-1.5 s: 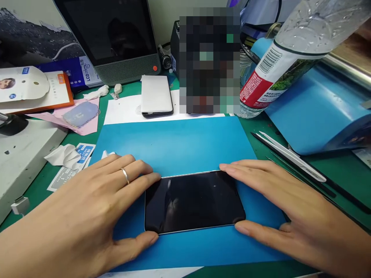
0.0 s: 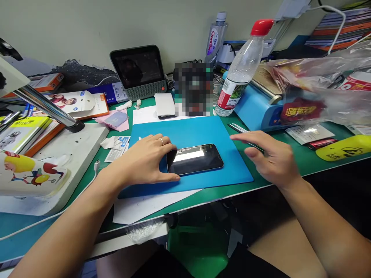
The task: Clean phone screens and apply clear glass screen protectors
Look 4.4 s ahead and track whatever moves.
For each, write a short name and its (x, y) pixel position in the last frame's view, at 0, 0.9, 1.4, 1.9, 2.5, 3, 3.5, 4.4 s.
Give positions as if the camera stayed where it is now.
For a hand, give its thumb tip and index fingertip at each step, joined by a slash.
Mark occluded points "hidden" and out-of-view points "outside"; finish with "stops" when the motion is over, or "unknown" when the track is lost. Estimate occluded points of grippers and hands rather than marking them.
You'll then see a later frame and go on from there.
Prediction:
white cleaning wipe: (147, 140) (147, 140) (147, 140) (154, 147) (196, 149) hidden hidden (202, 158)
left hand: (180, 178)/(177, 152) (180, 173)/(180, 152) (142, 151)/(143, 137) (156, 146)/(153, 150) (199, 150)/(202, 150) (225, 173)/(217, 152) (221, 168)/(216, 151) (218, 169)/(216, 154)

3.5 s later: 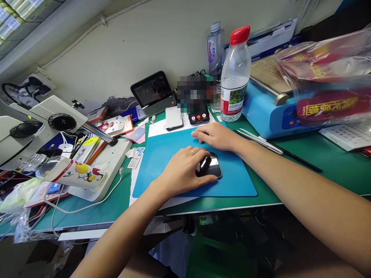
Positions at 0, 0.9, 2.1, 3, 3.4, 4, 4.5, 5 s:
white cleaning wipe: hidden (197, 166) (191, 160) (178, 158) (178, 157) (197, 158) (202, 160) (179, 159)
left hand: (216, 177)/(211, 159) (212, 178)/(211, 163) (177, 157)/(185, 154) (163, 151)/(170, 154) (157, 149)/(162, 154) (155, 146)/(161, 153) (159, 150)/(162, 155) (159, 150)/(162, 155)
right hand: (191, 134)/(200, 142) (190, 133)/(199, 142) (189, 132)/(194, 140) (187, 160)/(181, 152) (181, 163)/(180, 166) (192, 165)/(203, 167) (197, 161)/(208, 164) (177, 160)/(183, 162)

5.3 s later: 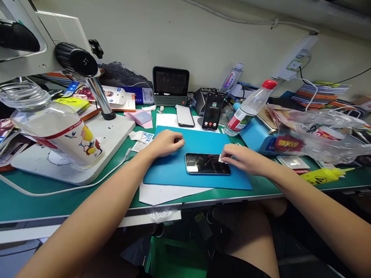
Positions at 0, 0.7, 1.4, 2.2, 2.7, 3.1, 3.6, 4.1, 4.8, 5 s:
white cleaning wipe: (222, 158) (206, 157) (202, 159) (201, 158) (196, 155) (215, 144) (215, 152) (220, 155) (217, 154) (213, 152)
left hand: (183, 141)/(180, 147) (185, 140)/(180, 147) (186, 141)/(180, 147) (186, 141)/(180, 148) (186, 141)/(182, 148) (187, 142)/(184, 148) (202, 155)/(198, 156) (205, 175)/(208, 156) (203, 174)/(206, 153) (203, 175)/(206, 153)
right hand: (221, 158)/(224, 162) (205, 158)/(208, 162) (202, 157)/(206, 161) (200, 155)/(206, 160) (196, 154)/(201, 159) (214, 140)/(215, 143) (217, 150)/(217, 154) (221, 154)/(220, 157) (218, 151)/(221, 157) (213, 151)/(216, 156)

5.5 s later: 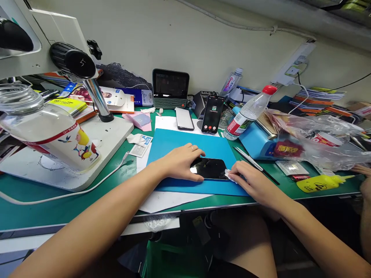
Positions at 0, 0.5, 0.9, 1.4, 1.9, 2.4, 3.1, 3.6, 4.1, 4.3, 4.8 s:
white cleaning wipe: (229, 175) (204, 156) (201, 150) (206, 146) (203, 165) (192, 164) (189, 169) (193, 169) (213, 163) (221, 170) (185, 162)
left hand: (202, 180)/(204, 157) (202, 154)/(202, 151) (201, 147)/(200, 152) (199, 144)/(200, 148) (190, 165)/(195, 167) (187, 161)/(185, 168) (193, 152)/(189, 161) (198, 160)/(200, 159) (246, 207)/(225, 165) (261, 218)/(236, 172) (201, 192)/(198, 160)
right hand: (228, 172)/(232, 179) (209, 154)/(206, 157) (211, 146)/(207, 147) (211, 145)/(207, 147) (222, 150)/(204, 149) (221, 137)/(205, 142) (221, 136)/(205, 144) (224, 134)/(207, 143) (226, 137)/(207, 147) (225, 137)/(207, 147) (223, 136)/(207, 145)

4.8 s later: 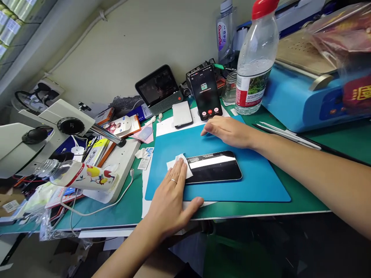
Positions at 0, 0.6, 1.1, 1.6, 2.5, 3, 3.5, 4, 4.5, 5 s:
white cleaning wipe: (179, 166) (163, 168) (160, 169) stops
left hand: (201, 198)/(190, 162) (166, 159)/(162, 164) (183, 184)/(179, 159) (184, 183)/(180, 162) (182, 183)/(179, 160) (184, 184)/(178, 161) (183, 182)/(178, 160) (183, 183)/(181, 159) (184, 187)/(182, 160) (183, 183)/(179, 162)
right hand: (203, 125)/(202, 138) (200, 136)/(199, 138) (180, 155)/(175, 160) (180, 158)/(180, 163) (180, 158)/(179, 161) (178, 157)/(179, 161) (171, 162)/(179, 160) (169, 166)/(179, 158) (172, 161)/(178, 159) (169, 169)/(179, 164)

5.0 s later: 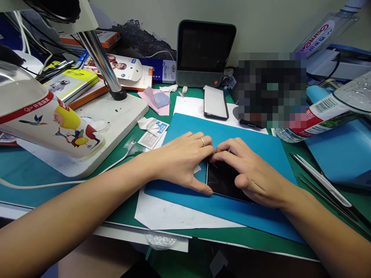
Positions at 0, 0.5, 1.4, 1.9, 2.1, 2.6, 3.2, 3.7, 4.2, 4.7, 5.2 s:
clear glass screen protector: (226, 181) (226, 181) (227, 180) (230, 179) (234, 177) (289, 137) (221, 147) stops
left hand: (215, 195)/(210, 163) (215, 197)/(212, 163) (219, 198)/(213, 164) (225, 203)/(216, 165) (230, 198)/(218, 164) (229, 180)/(228, 122) (216, 159)/(210, 128) stops
right hand: (242, 185)/(211, 167) (233, 186)/(209, 164) (235, 189)/(214, 165) (239, 190)/(220, 164) (219, 204)/(221, 163) (278, 172)/(362, 86) (252, 130)/(250, 140) (262, 130)/(249, 130) (263, 134)/(251, 126) (268, 126)/(262, 112) (271, 123)/(267, 110)

